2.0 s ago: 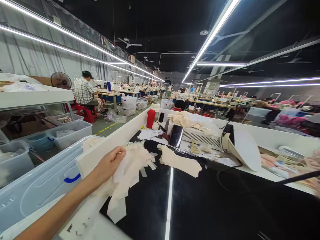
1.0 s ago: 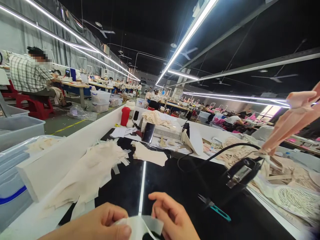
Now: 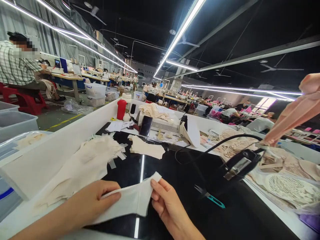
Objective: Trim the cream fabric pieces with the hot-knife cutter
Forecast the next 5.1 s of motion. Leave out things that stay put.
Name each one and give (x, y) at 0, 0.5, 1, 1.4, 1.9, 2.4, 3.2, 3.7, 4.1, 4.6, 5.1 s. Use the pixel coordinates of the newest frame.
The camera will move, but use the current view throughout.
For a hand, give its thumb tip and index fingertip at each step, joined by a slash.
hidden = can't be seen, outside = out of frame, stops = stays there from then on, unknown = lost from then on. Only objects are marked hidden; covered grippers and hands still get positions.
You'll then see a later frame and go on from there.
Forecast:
cream fabric piece: (127, 201) (130, 198) (120, 203) (122, 206) (119, 207) stops
black hot-knife cutter: (239, 167) (239, 167) (239, 167) (216, 163) (190, 159) (188, 157) stops
left hand: (122, 193)/(114, 207) (123, 200)/(122, 209) (145, 204)/(151, 211) (152, 210)/(162, 210) (153, 207)/(161, 205) (152, 206)/(160, 204) (151, 205)/(160, 205) (149, 206)/(158, 206) (144, 207)/(158, 206) (144, 208)/(157, 206) (146, 209)/(158, 206)
right hand: (152, 180)/(150, 184) (153, 235)/(147, 217) (233, 197)/(248, 182) (201, 167)/(208, 154) (182, 160)/(187, 156) (181, 159)/(186, 154) (182, 161)/(186, 155) (180, 162)/(184, 153) (179, 161)/(184, 156) stops

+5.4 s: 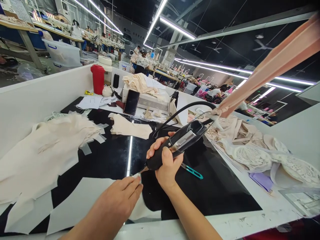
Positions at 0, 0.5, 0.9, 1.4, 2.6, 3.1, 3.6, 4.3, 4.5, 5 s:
cream fabric piece: (93, 195) (94, 195) (93, 194) (84, 184) (93, 183) (93, 182) (93, 182) (93, 182) (92, 182) (91, 184)
black hot-knife cutter: (177, 145) (174, 145) (173, 145) (195, 153) (188, 152) (189, 150) (188, 152) (190, 156) (194, 155) (190, 154)
left hand: (129, 192)/(141, 186) (131, 190)/(141, 185) (131, 190)/(142, 185) (120, 170)/(130, 164) (138, 195)/(138, 184) (137, 194)/(139, 185) stops
right hand: (163, 146)/(170, 138) (161, 147)/(166, 137) (159, 146)/(165, 138) (180, 155)/(186, 143) (172, 154)/(178, 142) (173, 152)/(180, 141) (171, 154)/(179, 143) (173, 160)/(178, 148) (179, 158)/(184, 146) (175, 156)/(182, 145)

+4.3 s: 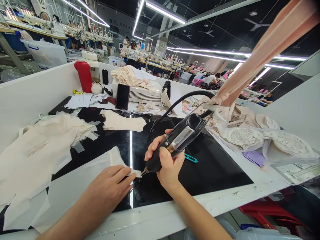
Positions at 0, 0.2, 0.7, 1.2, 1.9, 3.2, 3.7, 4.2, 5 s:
cream fabric piece: (87, 177) (87, 178) (86, 179) (85, 178) (82, 181) (82, 181) (83, 180) (110, 163) (106, 186)
black hot-knife cutter: (176, 141) (179, 139) (176, 139) (176, 137) (162, 134) (171, 140) (171, 140) (173, 129) (162, 124)
left hand: (132, 182)/(137, 177) (131, 183)/(136, 177) (130, 182)/(136, 177) (127, 180)/(133, 177) (125, 178)/(131, 179) (126, 178)/(131, 177) (125, 178)/(132, 178) (111, 174)/(119, 175) (124, 171)/(133, 158)
right hand: (159, 146)/(165, 135) (164, 143)/(170, 132) (161, 142)/(169, 132) (162, 140)/(169, 130) (147, 137)/(155, 128) (156, 143)/(164, 132) (155, 144)/(162, 134) (160, 129)/(168, 124) (145, 128)/(154, 127)

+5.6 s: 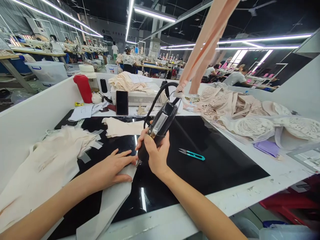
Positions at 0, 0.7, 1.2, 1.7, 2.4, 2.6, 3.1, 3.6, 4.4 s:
cream fabric piece: (114, 196) (114, 200) (115, 197) (123, 187) (110, 198) (112, 199) (110, 204) (106, 207) (109, 206)
black hot-knife cutter: (159, 127) (158, 133) (154, 139) (164, 128) (163, 138) (167, 143) (163, 138) (141, 125) (144, 126)
left hand: (132, 179)/(137, 167) (130, 183)/(139, 166) (129, 188)/(139, 163) (118, 188)/(128, 189) (118, 168)/(128, 166) (116, 170)/(127, 170) (112, 175)/(126, 172) (114, 174)/(127, 171) (116, 177)/(128, 171)
right hand: (142, 135)/(151, 131) (138, 143)/(147, 135) (137, 146)/(144, 138) (143, 138)/(154, 125) (146, 145)/(154, 130) (150, 150)/(158, 135) (148, 142)/(156, 130) (127, 129)/(137, 121) (130, 130)/(139, 121)

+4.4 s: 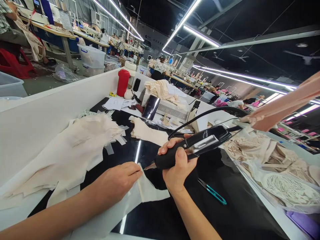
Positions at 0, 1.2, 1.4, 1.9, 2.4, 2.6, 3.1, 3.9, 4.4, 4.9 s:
cream fabric piece: (118, 208) (118, 207) (118, 206) (121, 208) (123, 208) (123, 208) (124, 209) (115, 190) stops
black hot-knife cutter: (193, 147) (192, 151) (192, 150) (206, 159) (199, 159) (207, 161) (221, 168) (251, 191) (232, 179) (220, 171)
left hand: (130, 179)/(143, 178) (129, 176)/(143, 178) (130, 176)/(142, 177) (136, 183)/(146, 187) (132, 185)/(146, 189) (133, 186)/(147, 189) (131, 186)/(145, 189) (138, 198)/(152, 200) (139, 198)/(154, 200) (139, 198)/(153, 197)
right hand: (176, 144)/(185, 138) (176, 149)/(183, 141) (175, 147)/(184, 142) (184, 154)/(192, 145) (178, 155)/(187, 146) (183, 157)/(191, 148) (193, 163)/(200, 153) (209, 182)/(218, 169) (198, 174)/(206, 163) (190, 166)/(199, 157)

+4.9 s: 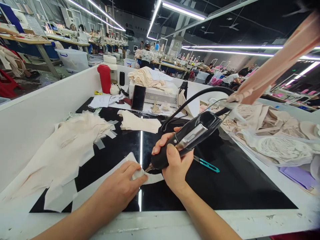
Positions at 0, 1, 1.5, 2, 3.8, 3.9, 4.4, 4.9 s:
cream fabric piece: (107, 180) (110, 180) (116, 188) (110, 188) (133, 191) (128, 201) (124, 205) (125, 207)
black hot-knife cutter: (187, 139) (198, 131) (224, 133) (249, 146) stops
teal thread snips: (206, 165) (206, 165) (206, 165) (206, 165) (198, 191) (176, 185) (150, 182) (149, 182)
left hand: (134, 182)/(148, 179) (130, 177)/(136, 185) (129, 160)/(128, 162) (133, 156)/(131, 160) (143, 172)/(142, 175) (144, 174)/(143, 177) (145, 182)/(143, 184) (145, 181)/(141, 183)
right hand: (166, 142)/(175, 132) (182, 134)/(188, 125) (194, 141)/(191, 136) (218, 159)/(236, 154) (207, 190)/(186, 182) (181, 188)/(166, 185) (152, 188)/(145, 187) (151, 189)/(143, 189)

